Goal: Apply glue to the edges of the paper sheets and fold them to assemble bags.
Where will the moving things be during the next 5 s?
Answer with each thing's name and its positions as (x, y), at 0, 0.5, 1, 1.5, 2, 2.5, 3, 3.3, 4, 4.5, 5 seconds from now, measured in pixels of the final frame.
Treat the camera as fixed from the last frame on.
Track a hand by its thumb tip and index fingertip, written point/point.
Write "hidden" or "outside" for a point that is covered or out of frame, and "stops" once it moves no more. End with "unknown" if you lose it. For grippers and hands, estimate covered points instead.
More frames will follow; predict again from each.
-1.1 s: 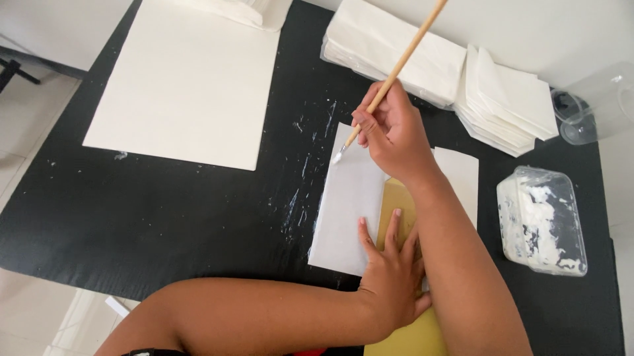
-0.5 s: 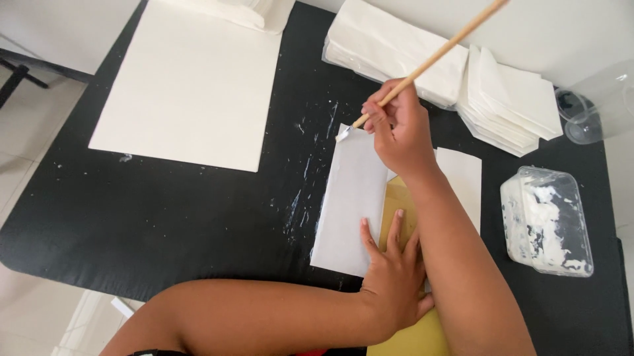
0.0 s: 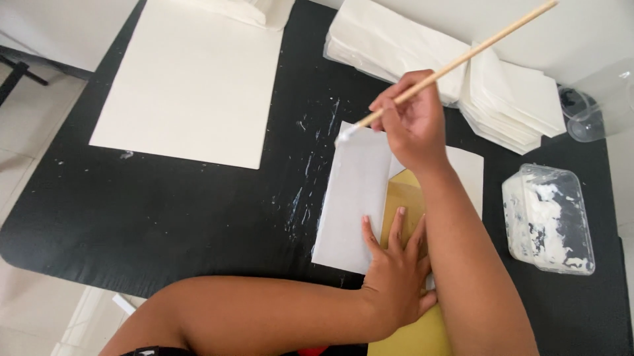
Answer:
long wooden glue brush: (446, 69) (437, 73) (452, 75) (458, 76) (429, 76) (441, 81) (376, 84) (421, 75) (333, 109) (257, 186) (611, 126)
left hand: (442, 293)/(437, 241) (443, 293)/(438, 241) (442, 292)/(438, 239) (442, 291)/(439, 240) (443, 290)/(438, 240) (444, 291)/(439, 236) (445, 291)/(438, 233) (443, 291)/(438, 235) (443, 291)/(443, 242) (428, 281)/(450, 241) (449, 297)/(452, 241)
right hand: (383, 99)/(394, 93) (378, 105)/(388, 97) (387, 97)/(400, 91) (394, 91)/(406, 88) (383, 113)/(389, 108) (382, 97)/(387, 96) (343, 137)/(347, 130) (369, 105)/(375, 103) (323, 166)/(325, 167) (291, 232)/(292, 240) outside/(609, 111)

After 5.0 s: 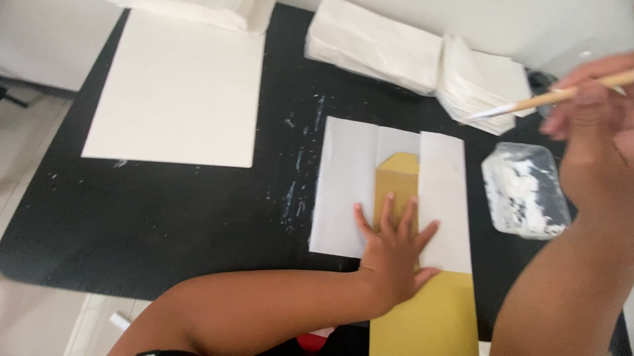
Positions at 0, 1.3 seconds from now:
long wooden glue brush: (565, 95) outside
right hand: (589, 78)/(563, 83) outside

